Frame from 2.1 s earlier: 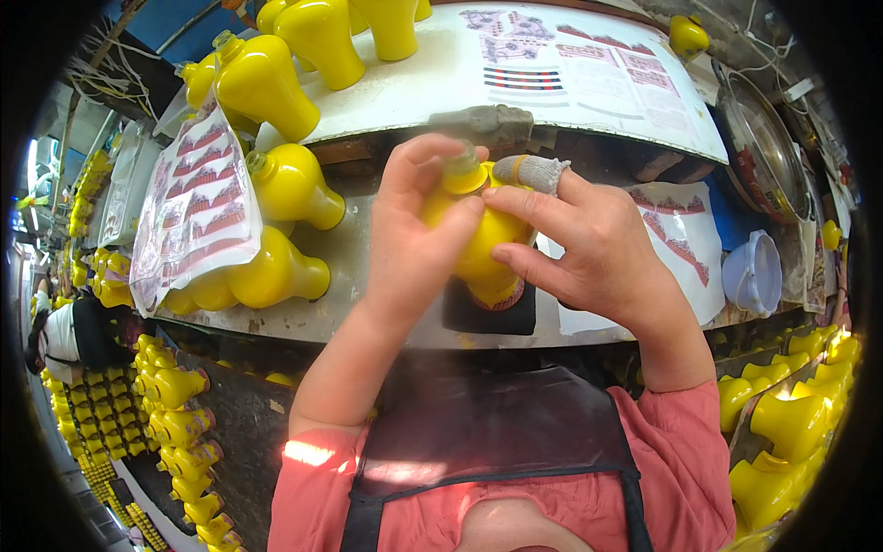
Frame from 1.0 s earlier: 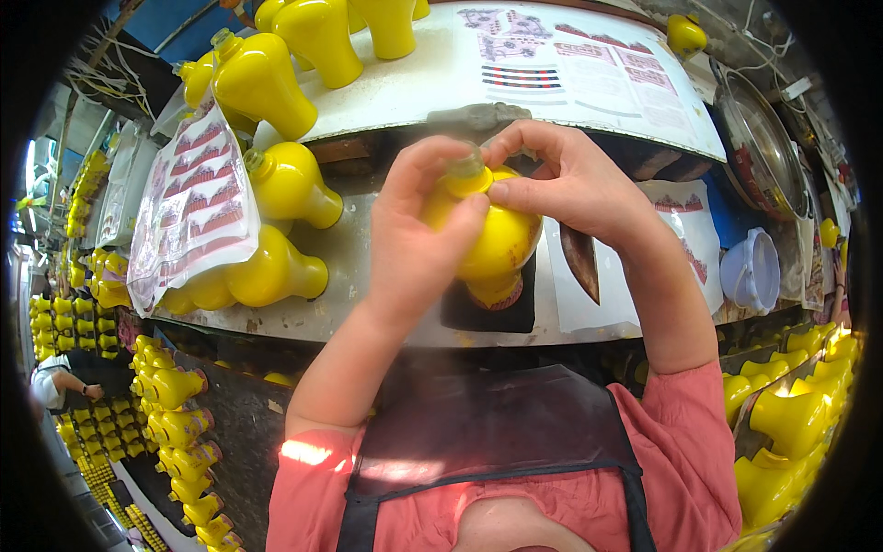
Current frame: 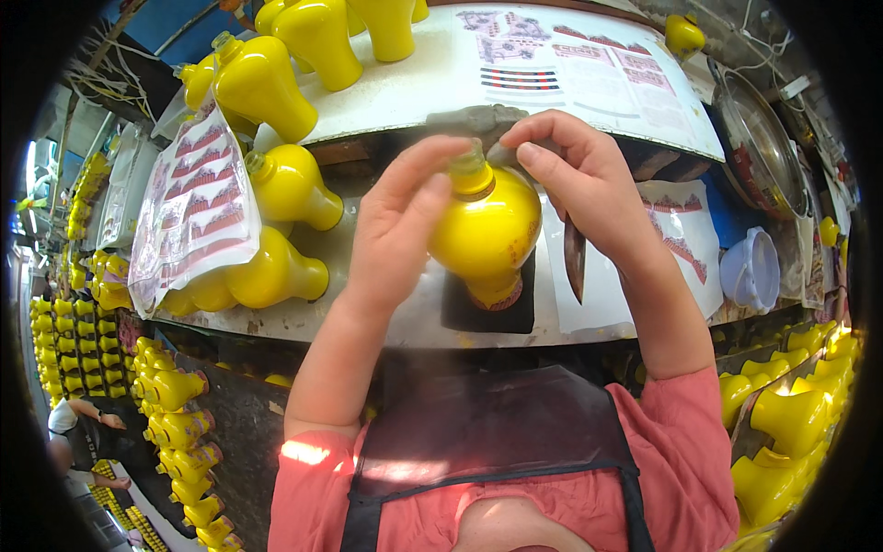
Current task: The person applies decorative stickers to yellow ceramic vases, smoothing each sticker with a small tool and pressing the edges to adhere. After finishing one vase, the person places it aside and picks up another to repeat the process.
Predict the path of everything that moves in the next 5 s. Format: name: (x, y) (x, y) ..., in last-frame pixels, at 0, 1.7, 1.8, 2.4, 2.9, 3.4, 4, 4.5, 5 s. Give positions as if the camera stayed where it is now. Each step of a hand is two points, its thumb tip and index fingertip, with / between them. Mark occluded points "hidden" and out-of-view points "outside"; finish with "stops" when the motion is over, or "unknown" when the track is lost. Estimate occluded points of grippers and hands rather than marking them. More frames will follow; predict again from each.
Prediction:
yellow ceramic vase: (486, 228) (492, 253) (493, 253) (493, 258) (491, 260) (493, 263) (494, 262) stops
brown scraper tool: (574, 259) hidden hidden (571, 331) (565, 335) (566, 333) (582, 328) (569, 308) (572, 300)
left hand: (451, 185)/(456, 141) (487, 194)/(480, 173) (487, 194)/(480, 174) (500, 215)/(491, 186) (493, 217)/(488, 196) (488, 217)/(481, 189) (471, 215)/(469, 157) (459, 208)/(474, 179) (469, 212)/(482, 176)
right hand: (514, 157)/(499, 151) (523, 265)/(507, 247) (523, 266)/(509, 248) (545, 261)/(536, 237) (539, 266)/(532, 240) (539, 262)/(533, 230) (550, 226)/(531, 205) (513, 222)/(510, 189) (510, 213)/(510, 177)

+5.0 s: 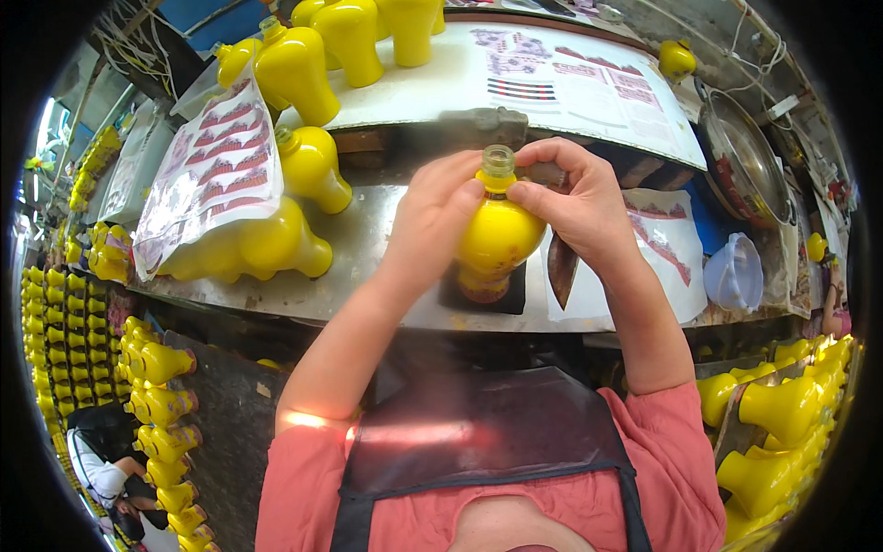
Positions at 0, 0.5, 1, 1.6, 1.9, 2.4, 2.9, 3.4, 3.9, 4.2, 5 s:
yellow ceramic vase: (495, 232) (495, 225) (511, 249) (238, 386) (201, 416) (189, 378) stops
yellow ceramic vase: (297, 72) (297, 72) (297, 72) (297, 72) (297, 72) (297, 72) (297, 72) (297, 72) (338, 62) (467, 163) (473, 191)
brown scraper tool: (561, 269) (555, 271) (596, 282) (550, 223) (526, 233) (507, 255) (485, 331) (524, 356) (544, 329) (533, 292) (532, 289)
left hand: (474, 186)/(486, 160) (474, 179)/(485, 150) (523, 190)/(500, 186) (208, 383)/(204, 388) (177, 410)/(178, 416) (166, 375)/(167, 381) (168, 327)/(162, 326) (290, 30)/(260, 13) (321, 19)/(312, 2) (459, 84)/(450, 67) (471, 200)/(431, 162)
right hand: (509, 189)/(510, 162) (523, 193)/(525, 173) (574, 185)/(571, 174) (521, 127)/(484, 148) (467, 143)/(442, 174) (436, 171)/(423, 203) (435, 264)/(424, 309) (470, 311)/(464, 339) (510, 275)/(505, 275) (507, 233)/(526, 179) (534, 233)/(536, 215)

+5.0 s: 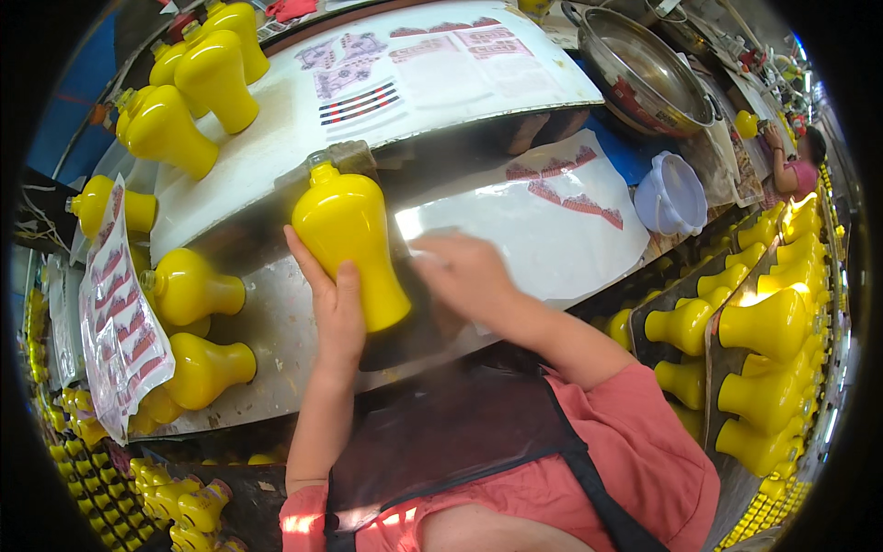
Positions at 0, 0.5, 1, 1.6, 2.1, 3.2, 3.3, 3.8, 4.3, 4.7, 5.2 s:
yellow ceramic vase: (348, 241) (344, 240) (347, 238) (348, 235) (357, 231) (363, 229) (362, 231) (350, 242) stops
brown scraper tool: (448, 317) (608, 276) (606, 307) (600, 343) (605, 316) (590, 327) (581, 336) (550, 417) (562, 354) (510, 325) (496, 310)
red patterned decal strip: (577, 204) (574, 201) (578, 201) (572, 225) (578, 228) (497, 276) (483, 291) (451, 342) (456, 322) (401, 296) (404, 291)
left hand: (345, 260)/(294, 231) (334, 261)/(291, 231) (330, 261)/(297, 229) (332, 261)/(299, 230) (342, 256)/(303, 226) (373, 266)/(314, 223) (369, 265)/(316, 216) (355, 305)/(342, 260) (390, 382)/(388, 368) (347, 333)/(343, 320) (341, 312)/(342, 296)
right hand: (427, 259)/(424, 236) (624, 236)/(621, 223) (620, 267)/(613, 242) (610, 299)/(604, 270) (603, 267)/(604, 290) (520, 266)/(529, 274) (505, 275)/(514, 282) (455, 361)/(468, 359) (506, 292)/(510, 298) (465, 275)/(470, 286) (456, 267)/(453, 271)

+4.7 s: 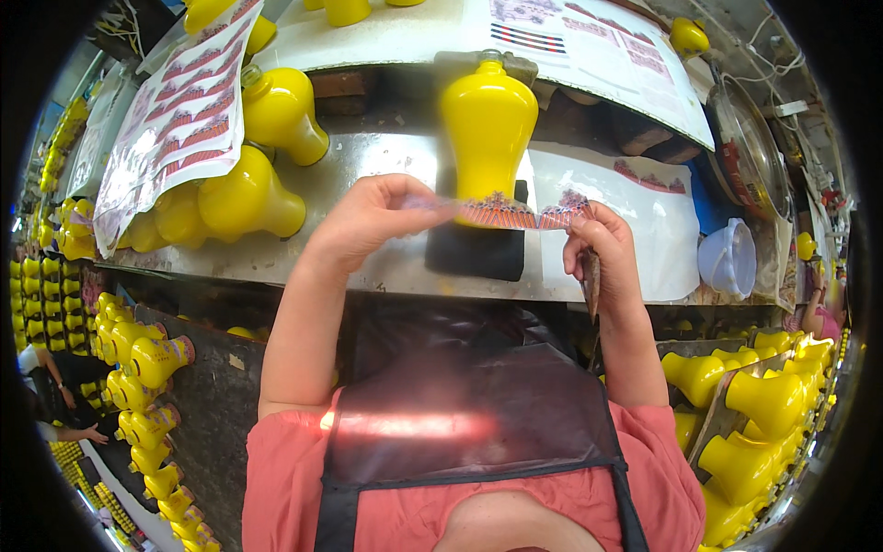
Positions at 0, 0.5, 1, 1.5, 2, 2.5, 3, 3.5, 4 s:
yellow ceramic vase: (487, 135) (487, 135) (488, 135) (488, 136) (490, 136) (491, 136) (499, 128) (492, 135) (490, 218)
brown scraper tool: (592, 280) (571, 268) (522, 264) (525, 270) (527, 271) (533, 271) (547, 237) (569, 198) hidden
red patterned decal strip: (499, 213) (492, 215) (489, 213) (492, 213) (490, 215) (494, 214) (510, 191) (491, 184) (484, 218)
left hand: (441, 217)/(439, 205) (433, 201)/(437, 189) (477, 204)/(449, 152) (475, 204)/(453, 155) (469, 210)/(450, 155) (475, 207)/(457, 156) (470, 204)/(446, 156) (423, 253)/(412, 215) (408, 289)/(403, 257)
right hand: (573, 217)/(571, 230) (555, 213)/(547, 217) (510, 191)/(542, 137) (504, 204)/(524, 159) (499, 208)/(524, 162) (505, 206)/(524, 161) (536, 188)/(533, 150) (555, 120)/(556, 89) (351, 144)/(322, 117)

